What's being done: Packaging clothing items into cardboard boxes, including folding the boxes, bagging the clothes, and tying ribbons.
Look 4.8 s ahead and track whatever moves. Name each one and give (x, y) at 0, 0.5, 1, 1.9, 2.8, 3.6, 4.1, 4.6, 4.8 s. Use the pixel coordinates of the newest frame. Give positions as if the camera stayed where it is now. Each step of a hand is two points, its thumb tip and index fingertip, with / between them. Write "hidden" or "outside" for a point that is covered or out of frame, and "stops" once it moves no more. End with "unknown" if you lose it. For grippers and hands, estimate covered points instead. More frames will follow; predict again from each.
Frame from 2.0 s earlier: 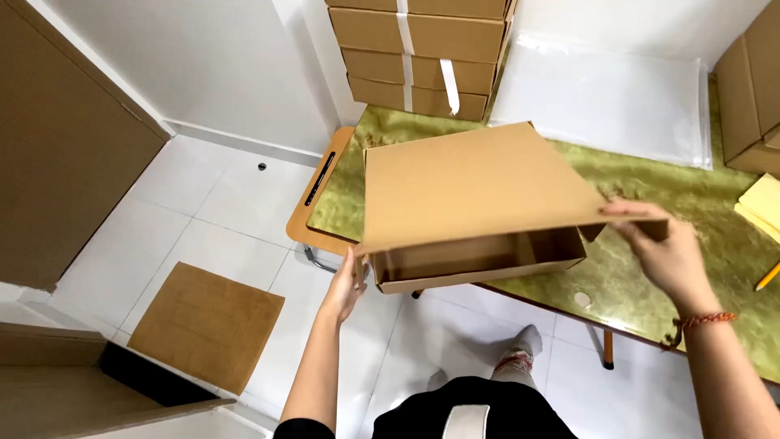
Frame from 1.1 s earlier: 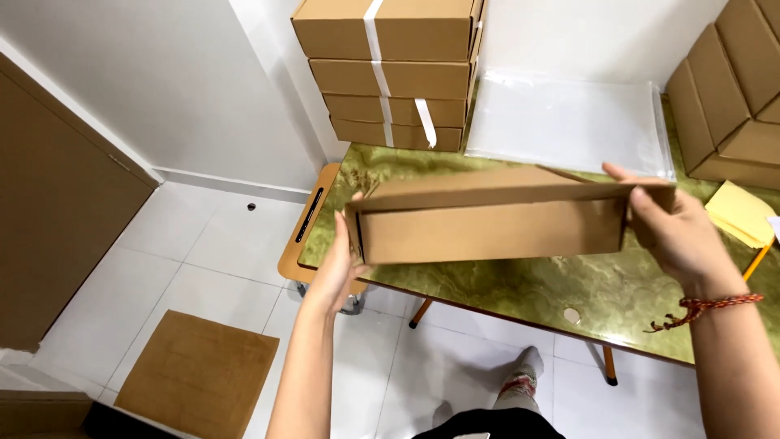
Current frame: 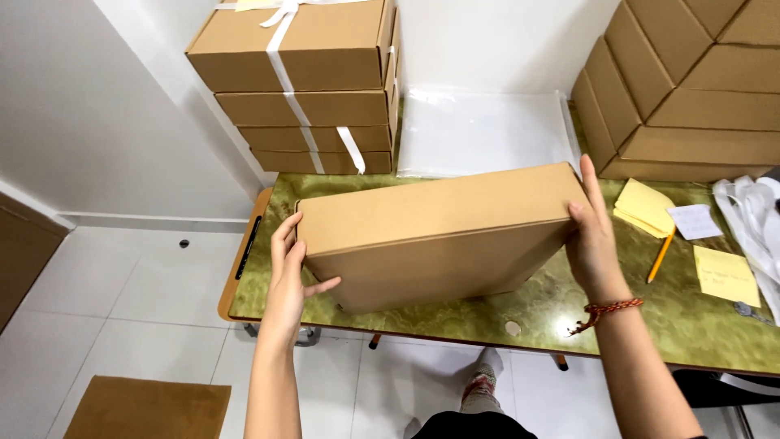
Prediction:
plain brown cardboard box: (439, 238) (476, 238) outside outside outside hidden hidden hidden hidden
brown cardboard gift box: (296, 43) (296, 43) (296, 43) (296, 43) (296, 43) (316, 32) (324, 36) (386, 114) (416, 173)
left hand: (301, 235)/(303, 210) (353, 225)/(341, 203) (645, 91)/(605, 52) (749, 28)/outside (429, 167)/(434, 148) (281, 172)/(286, 152) (248, 162)/(244, 139) (250, 128)/(236, 102) (277, 119)/(274, 108)
right hand: (573, 202)/(589, 160) (620, 206)/(605, 200) outside outside (486, 99)/(490, 81) (387, 35)/(382, 84) (376, 38)/(393, 49) (505, 104)/(491, 99) (552, 142)/(539, 136)

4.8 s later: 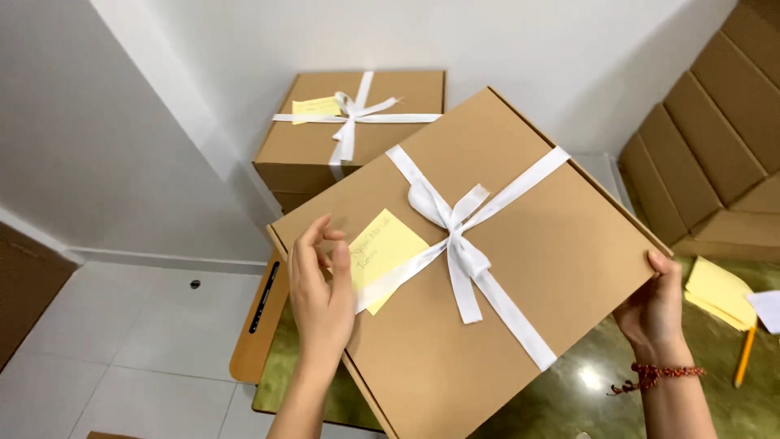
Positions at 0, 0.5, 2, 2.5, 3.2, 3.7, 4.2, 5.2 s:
brown cardboard gift box: (469, 262) (489, 340) (452, 321) (434, 300) stops
yellow handwritten note: (384, 259) (384, 259) (363, 312) (378, 291) (677, 282) outside outside outside
left hand: (341, 245)/(331, 220) (362, 303)/(368, 299) (345, 316)/(310, 308) (370, 314)/(339, 292) (554, 284)/(556, 288) (701, 319)/(698, 317) (737, 330)/(730, 321) outside
right hand: (648, 254)/(623, 238) (632, 366)/(614, 353) (404, 308)/(407, 310) (408, 300)/(408, 302) (605, 312)/(604, 306) (746, 361)/(742, 360) outside outside

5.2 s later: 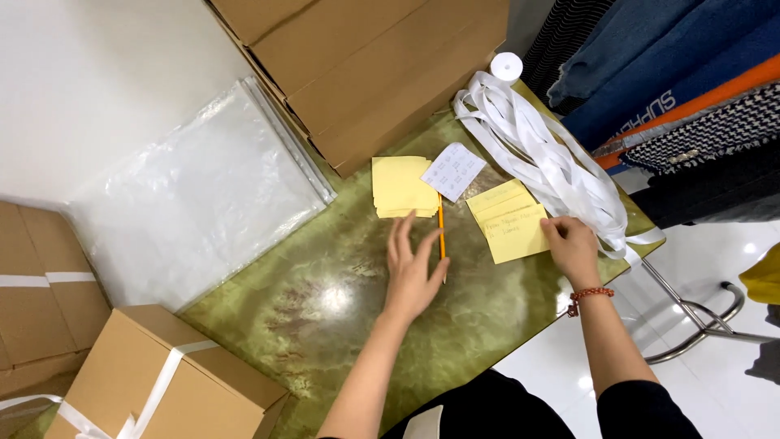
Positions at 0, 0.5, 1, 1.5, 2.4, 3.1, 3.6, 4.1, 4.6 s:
yellow handwritten note: (517, 233) (511, 228) (513, 226) (509, 228) (482, 249) stops
long white ribbon: (152, 396) (152, 396) (152, 396) (152, 396) (152, 396) (166, 416) (158, 426) outside outside
left hand: (446, 257)/(440, 230) (484, 286)/(491, 252) (486, 279)/(492, 244) (488, 282)/(491, 248) (186, 397)/(167, 384) outside outside outside outside
right hand: (541, 219)/(545, 226) (533, 216)/(537, 223) (535, 214)/(544, 217) (507, 243)/(510, 222) (218, 405)/(207, 373) outside/(141, 422) outside/(132, 429) (150, 425)/(156, 415) (129, 407)/(131, 407)

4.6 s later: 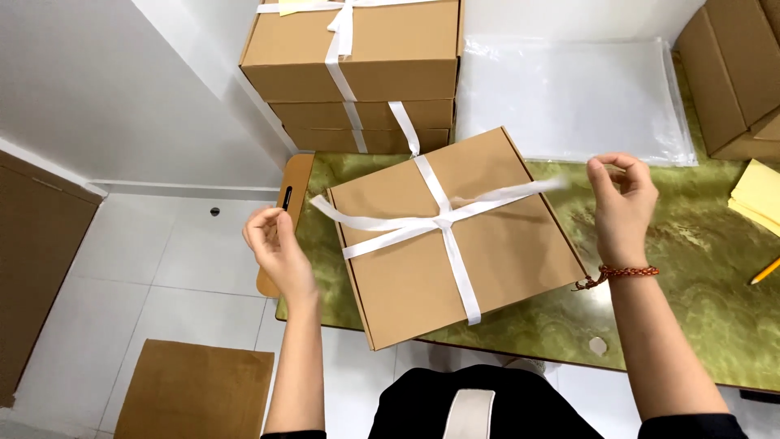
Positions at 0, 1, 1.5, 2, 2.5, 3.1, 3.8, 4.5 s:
brown cardboard gift box: (451, 234) (451, 234) (451, 234) (446, 239) (454, 237) (492, 226) (568, 266) (521, 256)
long white ribbon: (445, 219) (453, 214) (464, 212) (446, 213) (446, 213) (457, 195) (476, 140) (333, 203)
left hand: (281, 217)/(281, 214) (455, 196)/(452, 196) (515, 140)/(523, 132) (385, 191)/(375, 169) (360, 256)/(346, 250) (382, 209)/(365, 217) (369, 147)/(392, 127) (309, 156)/(296, 130)
right hand: (592, 162)/(596, 163) (457, 232)/(451, 229) (563, 212)/(551, 209) (515, 232)/(528, 204) (528, 214)/(534, 232) (597, 221)/(581, 233) (728, 261)/(696, 270) (646, 222)/(628, 237)

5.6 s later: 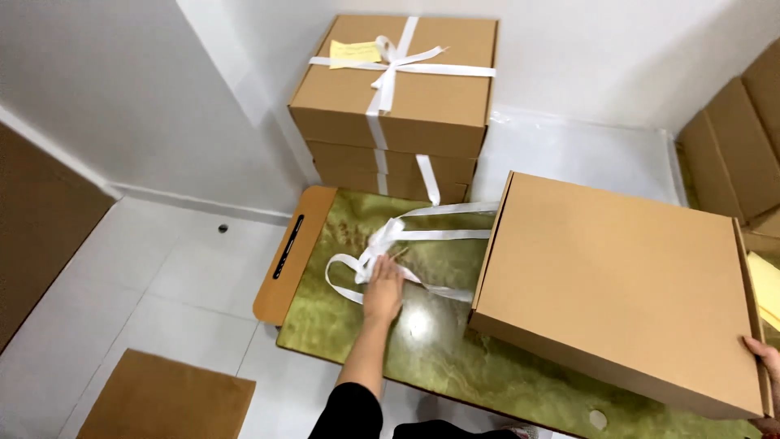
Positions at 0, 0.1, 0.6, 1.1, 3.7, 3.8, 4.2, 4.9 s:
brown cardboard gift box: (615, 293) (594, 280) (584, 261) (588, 292) stops
long white ribbon: (380, 248) (341, 262) (334, 307) (386, 419) outside outside outside outside
left hand: (403, 270)/(394, 260) (368, 294)/(353, 278) (357, 356)/(335, 341) outside outside outside outside outside
right hand: (738, 331)/(718, 339) (712, 321)/(689, 326) (675, 287)/(656, 289) (645, 296)/(655, 265) unknown

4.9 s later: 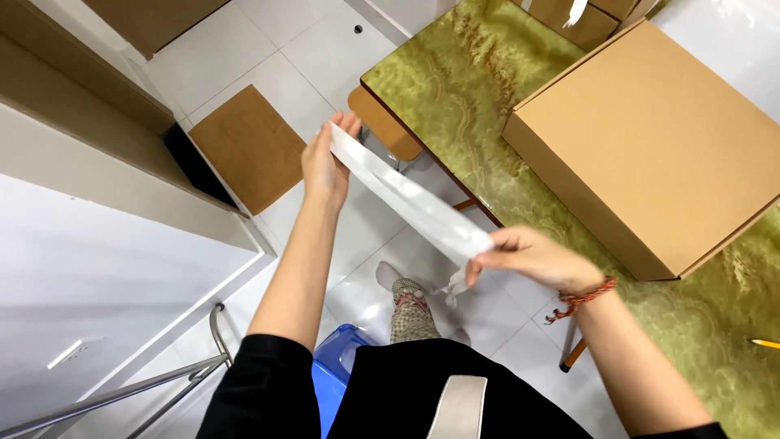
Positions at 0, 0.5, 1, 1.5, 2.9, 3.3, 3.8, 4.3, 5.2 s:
brown cardboard gift box: (652, 146) (652, 146) (652, 146) (652, 146) (652, 146) (652, 146) (652, 146) (652, 146) (601, 136)
long white ribbon: (412, 199) (481, 162) (542, 140) (611, 172) outside outside outside outside hidden
left hand: (328, 123)/(342, 115) (431, 148)/(494, 158) (510, 233)/(520, 231) (499, 229)/(508, 233) outside outside outside (705, 165)/(710, 160) (458, 118)/(448, 118)
right hand: (470, 259)/(461, 270) (476, 147)/(456, 119) (621, 34)/(561, 18) outside/(718, 88) outside outside outside (763, 285)/(761, 272) (645, 239)/(657, 229)

